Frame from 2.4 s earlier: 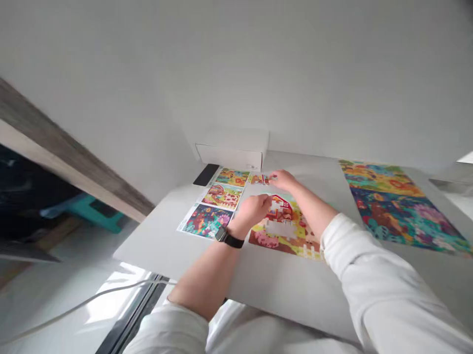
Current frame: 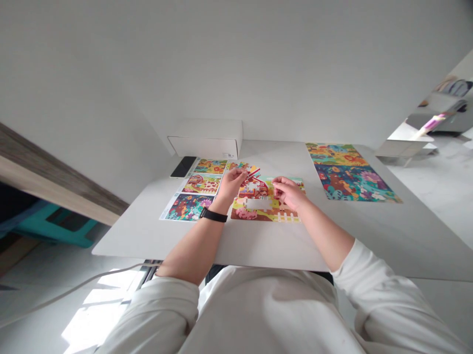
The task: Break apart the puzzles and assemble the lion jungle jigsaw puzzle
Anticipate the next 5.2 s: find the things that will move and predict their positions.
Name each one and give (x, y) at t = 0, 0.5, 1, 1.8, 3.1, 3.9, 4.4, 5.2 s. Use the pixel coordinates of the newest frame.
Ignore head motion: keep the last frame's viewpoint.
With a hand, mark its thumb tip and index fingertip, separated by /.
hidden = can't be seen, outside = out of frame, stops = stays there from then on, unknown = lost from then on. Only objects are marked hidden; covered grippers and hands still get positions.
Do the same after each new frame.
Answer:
red barn puzzle piece: (253, 172) (251, 173) (251, 176) (264, 177) (257, 188) stops
left hand: (250, 171)/(246, 175) (247, 170)/(244, 175) (248, 171)/(245, 176) (250, 171)/(248, 176) (239, 187)/(243, 181) (244, 190)/(248, 187) (246, 190)/(249, 187) (247, 193)/(250, 193)
right hand: (273, 185)/(274, 184) (276, 171)/(275, 166) (263, 180)/(261, 171) (262, 173)/(261, 170) (260, 188)/(256, 186) (257, 190)/(254, 188) (259, 192)/(255, 191) (257, 199)/(254, 198)

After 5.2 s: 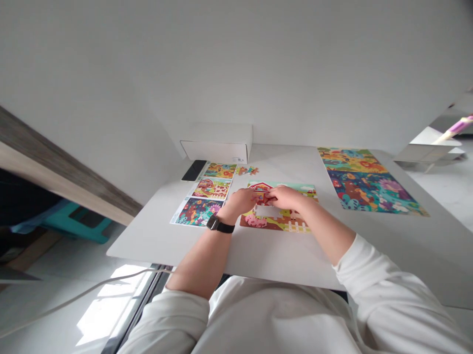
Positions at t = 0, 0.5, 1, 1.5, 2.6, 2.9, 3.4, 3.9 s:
yellow and brown puzzle piece: (242, 171) (242, 171) (241, 169) (252, 166) (276, 193) stops
left hand: (257, 199)/(259, 198) (256, 176)/(244, 192) (236, 169)/(234, 187) (235, 166)/(232, 184) (276, 195)/(272, 192) (273, 195)/(269, 194) (270, 191)/(266, 193) (270, 192)/(265, 193)
right hand: (267, 205)/(264, 203) (255, 173)/(252, 171) (245, 175)/(238, 168) (254, 167)/(255, 163) (278, 194)/(277, 187) (284, 186)/(280, 187) (283, 189)/(283, 194) (281, 192)/(282, 199)

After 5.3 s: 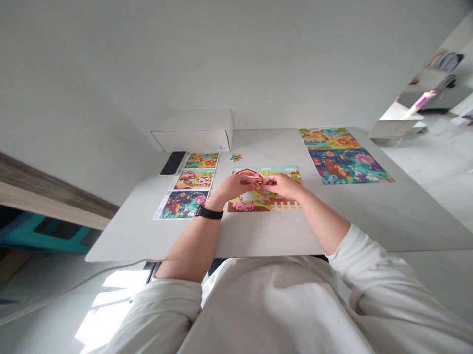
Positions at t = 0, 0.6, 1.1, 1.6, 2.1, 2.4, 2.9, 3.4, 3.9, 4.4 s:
yellow and brown puzzle piece: (256, 186) (248, 190) (248, 193) stops
left hand: (253, 187)/(252, 190) (242, 190)/(240, 192) (241, 191)/(241, 192) (240, 193)/(235, 190) (241, 194)/(236, 192) (239, 195)/(236, 193) (236, 172)/(230, 182) (228, 162)/(226, 177) (229, 161)/(229, 176) (229, 162)/(232, 174)
right hand: (263, 188)/(263, 188) (260, 192)/(257, 190) (259, 195)/(254, 195) (258, 198)/(252, 197) (258, 200)/(250, 200) (257, 203)/(251, 203) (254, 178)/(249, 176) (239, 161)/(239, 155) (236, 165)/(236, 154) (243, 160)/(246, 161)

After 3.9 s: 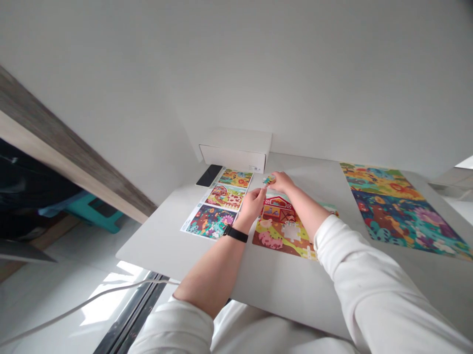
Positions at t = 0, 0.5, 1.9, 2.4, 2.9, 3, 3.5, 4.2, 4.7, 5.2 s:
teal patterned puzzle piece: (269, 181) (277, 182) (301, 214) (298, 214) (292, 226) (292, 226) (291, 225) (291, 225) hidden hidden
farm jigsaw puzzle: (294, 228) (294, 228) (294, 228) (294, 228) (294, 228) (294, 228) (294, 228) (294, 228) (300, 225) (302, 210)
left hand: (266, 187)/(262, 201) (266, 188)/(265, 199) (293, 212)/(292, 210) (291, 212)/(290, 211) (284, 213)/(285, 208) (285, 218)/(287, 210) (282, 226)/(285, 212) (282, 226)/(289, 214) (268, 247)/(283, 215) (279, 228)/(285, 209)
right hand: (268, 188)/(270, 176) (277, 186)/(280, 187) (301, 217)/(304, 219) (303, 222)/(296, 213) (298, 235)/(293, 230) (298, 236)/(293, 230) (297, 236)/(293, 231) (295, 239)/(291, 234) (296, 252)/(288, 236) (301, 233)/(296, 219)

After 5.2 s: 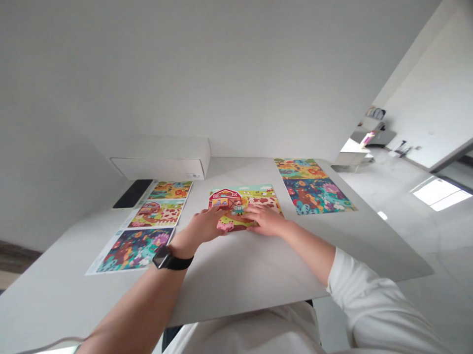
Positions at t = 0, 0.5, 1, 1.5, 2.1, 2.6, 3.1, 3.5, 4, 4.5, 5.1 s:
farm jigsaw puzzle: (243, 207) (253, 184) (256, 181) (256, 181) (258, 182) (258, 182) (258, 182) (256, 182) (257, 183) (254, 189) (246, 228)
left hand: (226, 231)/(230, 211) (237, 196)/(237, 188) (237, 196)/(238, 188) (241, 192)/(235, 181) (248, 211)/(240, 216) (248, 211)/(241, 221) (247, 209)/(246, 218) (234, 179)/(234, 186) (252, 175)/(249, 169) (252, 182)/(247, 175) (239, 202)/(237, 197)
right hand: (247, 229)/(241, 218) (255, 197)/(251, 191) (259, 196)/(254, 190) (257, 197)/(247, 195) (247, 221)/(249, 222) (247, 221)/(250, 223) (247, 222)/(250, 224) (256, 208)/(257, 210) (265, 171)/(265, 168) (259, 179)/(261, 175) (253, 206)/(254, 198)

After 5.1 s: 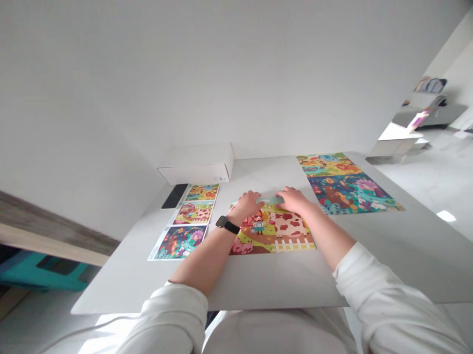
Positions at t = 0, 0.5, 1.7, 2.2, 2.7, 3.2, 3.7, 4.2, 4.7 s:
bunch of sky and barn puzzle pieces: hidden hidden (287, 191) (269, 201) (264, 199) (264, 202) (270, 202) (263, 202) (261, 195)
left hand: (262, 202)/(260, 196) (247, 195)/(245, 199) (251, 183)/(244, 192) (252, 183)/(245, 192) (256, 181)/(247, 193) (256, 185)/(248, 197) (263, 202)/(259, 203) (259, 203)/(255, 204) (256, 193)/(251, 197)
right hand: (276, 205)/(277, 197) (278, 198)/(282, 198) (279, 187)/(285, 191) (265, 198)/(261, 189) (264, 191)/(259, 192) (263, 199)/(266, 201) (268, 195)/(270, 196) (269, 206)/(259, 201) (263, 201)/(265, 204)

